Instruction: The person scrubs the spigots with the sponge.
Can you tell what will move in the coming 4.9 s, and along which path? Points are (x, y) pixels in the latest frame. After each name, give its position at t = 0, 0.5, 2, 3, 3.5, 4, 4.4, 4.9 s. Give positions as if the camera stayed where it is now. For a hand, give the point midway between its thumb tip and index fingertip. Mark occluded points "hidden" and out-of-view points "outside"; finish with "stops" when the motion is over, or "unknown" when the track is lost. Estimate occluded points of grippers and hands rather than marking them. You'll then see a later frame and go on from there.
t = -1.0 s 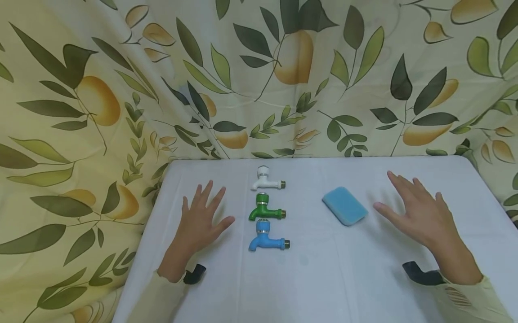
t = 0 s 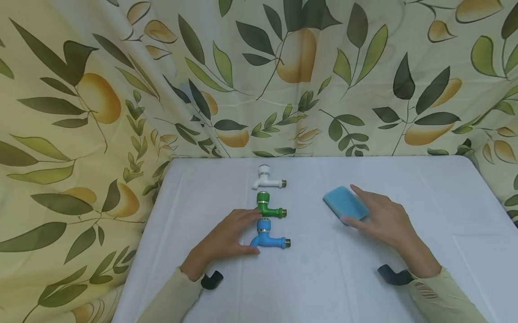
blue plastic spigot: (268, 239) (268, 239) (270, 240) (274, 222) (275, 219) (281, 213) (287, 208) (293, 205)
light blue sponge: (346, 205) (344, 205) (345, 205) (350, 199) (346, 199) (341, 201) (336, 200) (329, 202)
left hand: (271, 232) (270, 235) (275, 236) (276, 221) (277, 218) (282, 212) (289, 206) (297, 205)
right hand: (356, 201) (351, 204) (356, 205) (359, 201) (355, 201) (349, 204) (345, 203) (336, 207)

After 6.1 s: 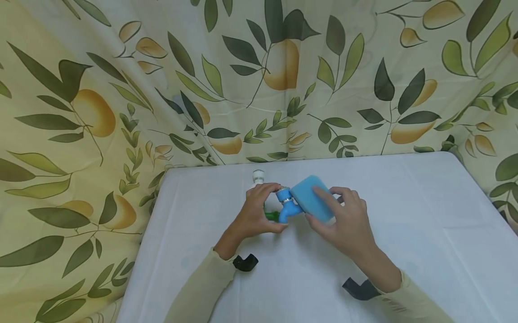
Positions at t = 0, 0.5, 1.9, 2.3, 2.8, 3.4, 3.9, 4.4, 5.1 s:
blue plastic spigot: (288, 206) (289, 206) (288, 204) (286, 198) (285, 198) (285, 194) (286, 203) (287, 206) (283, 200)
light blue sponge: (314, 198) (316, 196) (315, 199) (306, 207) (306, 208) (305, 212) (311, 206) (311, 204) (306, 211)
right hand: (320, 203) (320, 201) (321, 204) (313, 214) (314, 214) (313, 216) (317, 210) (318, 210) (314, 216)

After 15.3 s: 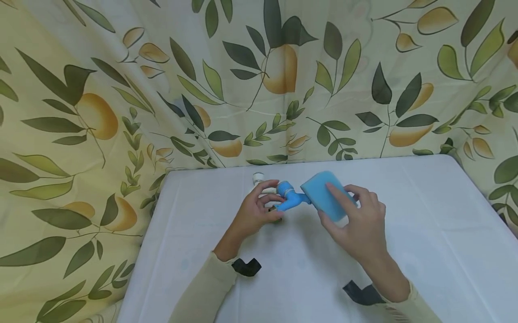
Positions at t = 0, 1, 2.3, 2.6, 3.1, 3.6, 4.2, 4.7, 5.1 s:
blue plastic spigot: (291, 198) (291, 198) (282, 196) stops
light blue sponge: (328, 196) (329, 194) (304, 202) (316, 196) (314, 199) (307, 203) (310, 202) stops
left hand: (291, 198) (288, 193) (293, 190) (290, 190) (290, 189) (289, 188) (287, 188) stops
right hand: (333, 198) (336, 198) (311, 207) (321, 201) (319, 203) (315, 206) (318, 206) stops

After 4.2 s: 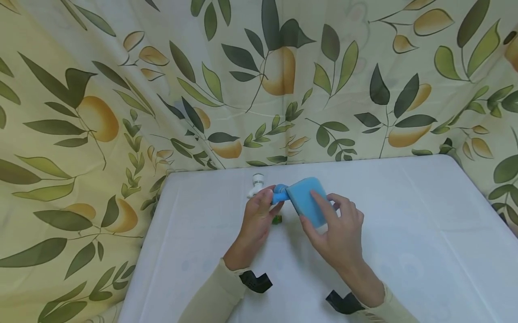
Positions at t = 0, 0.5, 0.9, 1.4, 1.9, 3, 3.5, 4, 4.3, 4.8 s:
light blue sponge: (309, 202) (314, 202) (312, 200) (306, 203) (314, 198) (320, 196) (321, 194) (311, 201) (321, 194) (321, 195)
left hand: (286, 189) (286, 189) (283, 188) (278, 186) (281, 185) (280, 190) (284, 195) (284, 197) stops
right hand: (317, 206) (322, 207) (319, 205) (314, 208) (322, 204) (330, 200) (329, 201) (324, 205) (329, 201) (331, 200)

